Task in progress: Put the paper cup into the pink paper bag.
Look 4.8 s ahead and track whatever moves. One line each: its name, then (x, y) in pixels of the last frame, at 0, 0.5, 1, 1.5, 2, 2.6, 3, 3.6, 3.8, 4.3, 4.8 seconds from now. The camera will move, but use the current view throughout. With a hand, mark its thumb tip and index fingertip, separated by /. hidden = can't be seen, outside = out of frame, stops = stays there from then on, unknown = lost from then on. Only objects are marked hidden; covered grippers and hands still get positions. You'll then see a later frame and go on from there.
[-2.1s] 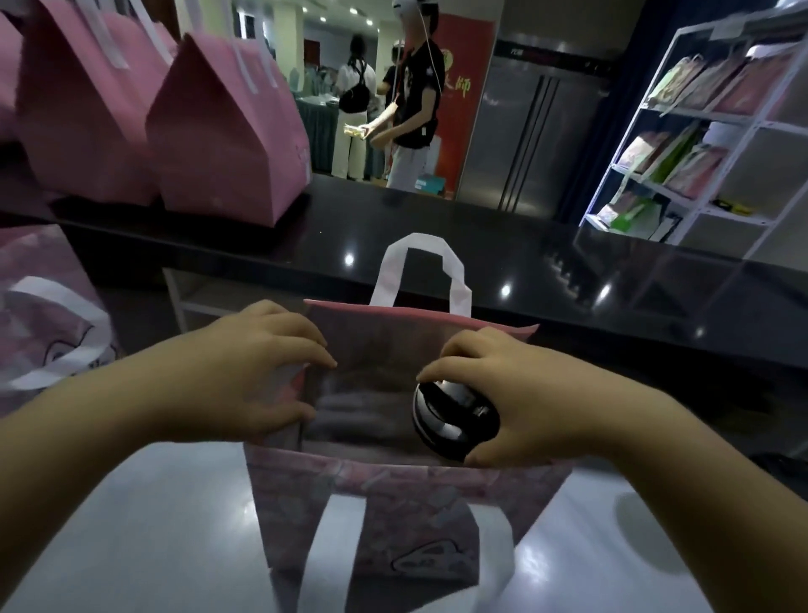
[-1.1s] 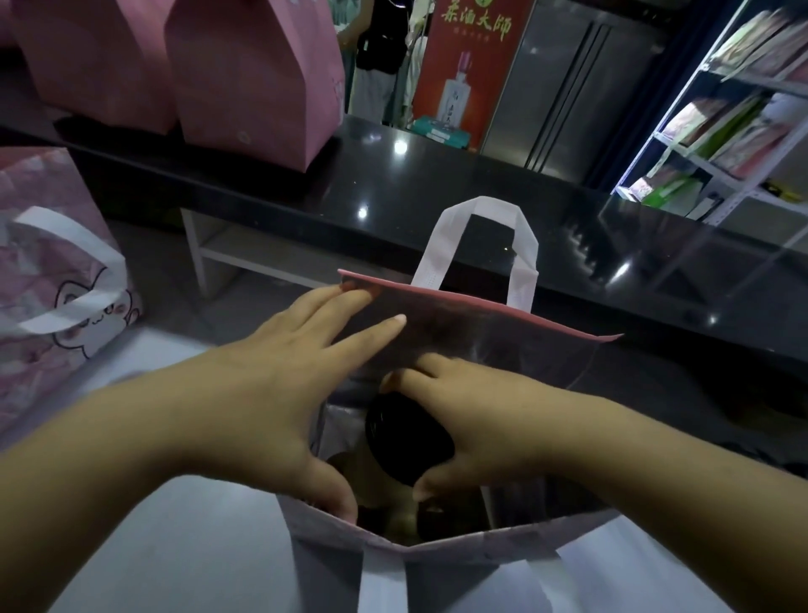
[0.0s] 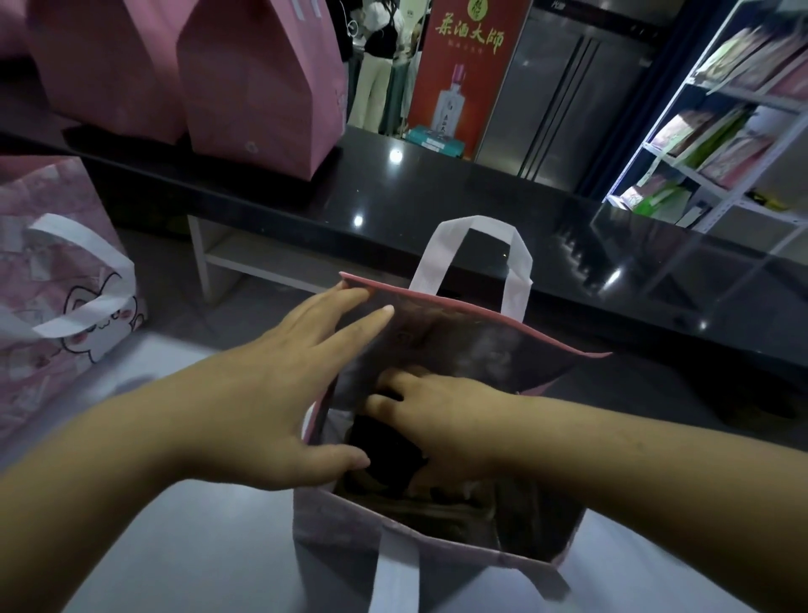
pink cat-print bag with white handles: (436, 468) (433, 440) (433, 440) (433, 440) (433, 440) (433, 440) (433, 440) (440, 454) (441, 461) (438, 457) (438, 436)
paper cup with black lid: (383, 452) (400, 434) stops
paper cup with black lid: hidden hidden (709, 488) (709, 488) (713, 487) outside (603, 335) (483, 416) (469, 436) (465, 457) (487, 444)
left hand: (369, 475)/(397, 297) (369, 419)/(390, 295) (570, 383)/(576, 331) outside (798, 543)/(763, 494) outside/(779, 395) (439, 369)/(452, 330) (402, 471)/(429, 292) (395, 499)/(434, 294) (398, 493)/(429, 292) (407, 413)/(426, 306)
right hand: (406, 474)/(353, 398) (414, 462)/(356, 394) (658, 400)/(628, 349) outside/(790, 463) (747, 506)/(719, 433) outside (637, 342)/(605, 218) (498, 438)/(454, 366) (491, 457)/(444, 382) (482, 468)/(434, 403) (472, 434)/(441, 383)

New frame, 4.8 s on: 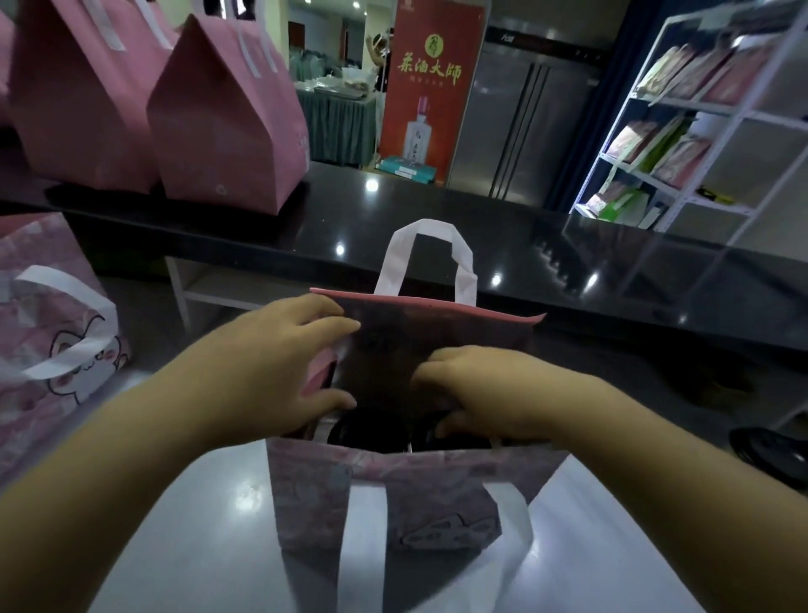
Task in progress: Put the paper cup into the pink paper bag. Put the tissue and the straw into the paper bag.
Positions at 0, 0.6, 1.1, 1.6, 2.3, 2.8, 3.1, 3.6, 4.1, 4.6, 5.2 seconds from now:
left hand: (363, 406)/(375, 312) (800, 544)/(695, 449) outside outside outside outside outside outside outside outside outside
right hand: (434, 426)/(404, 383) (770, 497)/(739, 429) outside outside outside outside outside outside outside outside outside

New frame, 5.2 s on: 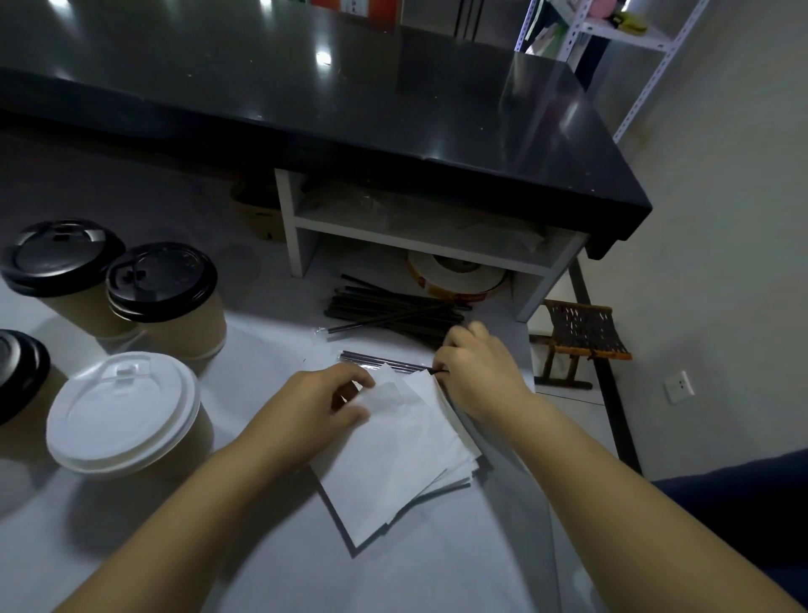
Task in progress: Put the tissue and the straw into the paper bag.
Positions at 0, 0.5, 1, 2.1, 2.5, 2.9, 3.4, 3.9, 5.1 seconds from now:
white tissues: (383, 452) (374, 460) (322, 406) hidden hidden outside outside outside hidden
black wrapped straws: (391, 363) (406, 362) (370, 289) outside outside outside hidden hidden hidden
left hand: (368, 409)/(376, 384) (361, 419)/(359, 395) (305, 382)/(312, 361) unknown
right hand: (442, 363)/(432, 355) (471, 379)/(456, 364) (432, 326)/(422, 324) outside outside outside outside outside outside

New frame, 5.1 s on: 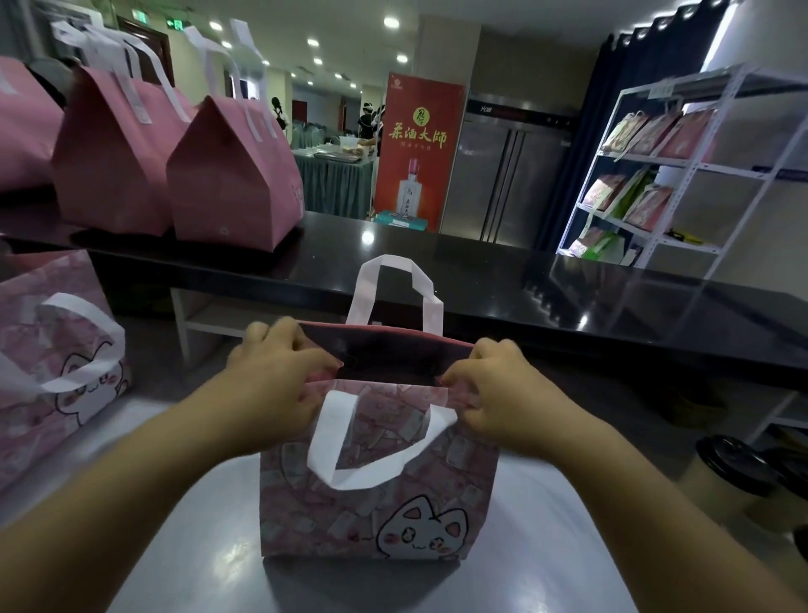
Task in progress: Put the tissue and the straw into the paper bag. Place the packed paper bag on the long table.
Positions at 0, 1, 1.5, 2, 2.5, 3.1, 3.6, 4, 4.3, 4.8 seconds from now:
pink cat-print bag with white handles: (379, 449) (373, 456) (374, 459) (373, 464) (366, 468) (376, 481) (397, 441) (391, 267) (378, 191) (370, 202)
left hand: (336, 388)/(343, 357) (305, 404)/(319, 377) (305, 409)/(309, 402) (364, 393)/(362, 367) (314, 391)/(321, 374) (287, 417)/(303, 400) (274, 351)/(303, 335) (263, 160)/(268, 130) (293, 137)/(297, 122) (355, 211)/(347, 172)
right hand: (456, 401)/(431, 370) (463, 400)/(449, 376) (459, 413)/(443, 390) (390, 391)/(398, 366) (441, 393)/(445, 388) (474, 403)/(461, 401) (490, 339)/(482, 336) (488, 167)/(487, 162) (464, 66)/(470, 68) (376, 132)/(390, 142)

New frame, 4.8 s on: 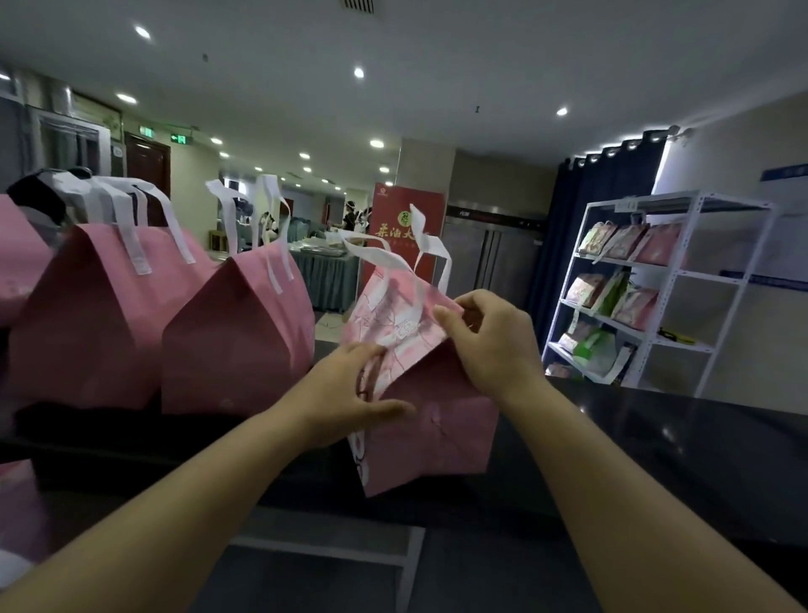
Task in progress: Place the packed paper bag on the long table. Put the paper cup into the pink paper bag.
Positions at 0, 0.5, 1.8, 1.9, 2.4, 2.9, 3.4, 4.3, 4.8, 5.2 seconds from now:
pink cat-print bag with white handles: (423, 379) (388, 373) (384, 345) stops
pink cat-print bag with white handles: (19, 518) (19, 518) (19, 518) (19, 518) outside outside outside outside outside outside
left hand: (413, 404)/(392, 340) (350, 368)/(345, 342) outside outside outside outside outside outside outside outside
right hand: (437, 306)/(450, 312) (425, 387)/(423, 353) outside outside outside outside/(1, 555) outside outside outside outside

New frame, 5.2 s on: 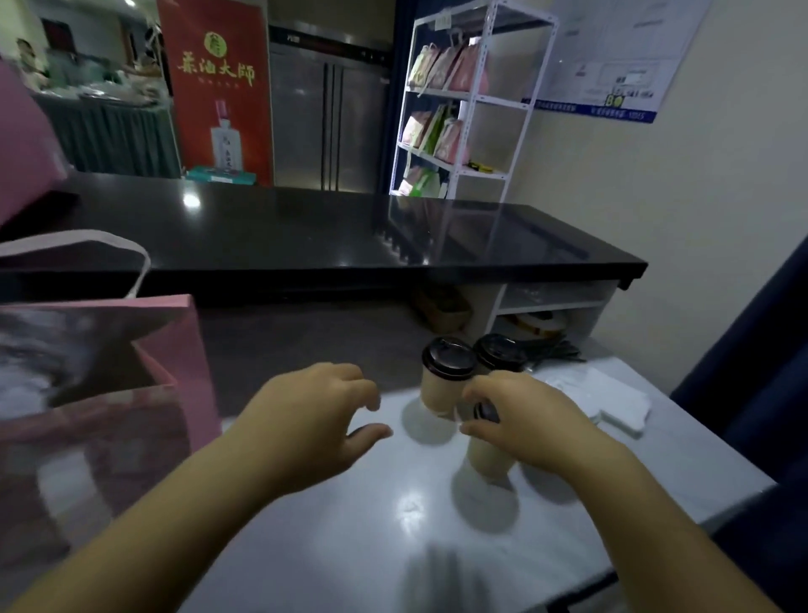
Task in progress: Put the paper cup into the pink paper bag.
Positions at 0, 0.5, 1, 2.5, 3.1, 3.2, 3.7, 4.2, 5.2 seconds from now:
pink cat-print bag with white handles: (95, 423) (95, 423) (95, 423) (79, 467) (70, 473) (74, 473) (78, 460) stops
paper cup with black lid: (490, 445) (501, 435) (391, 327) outside outside outside outside hidden hidden
left hand: (402, 423)/(393, 395) (424, 455)/(410, 433) (294, 364)/(272, 356) outside outside outside outside (46, 324)/(59, 318) (380, 394)/(369, 375)
right hand: (457, 423)/(464, 399) (496, 438)/(489, 391) (387, 340)/(390, 260) (13, 451)/outside (45, 478)/outside (47, 483)/outside outside (213, 333)/(200, 302) (438, 376)/(419, 336)

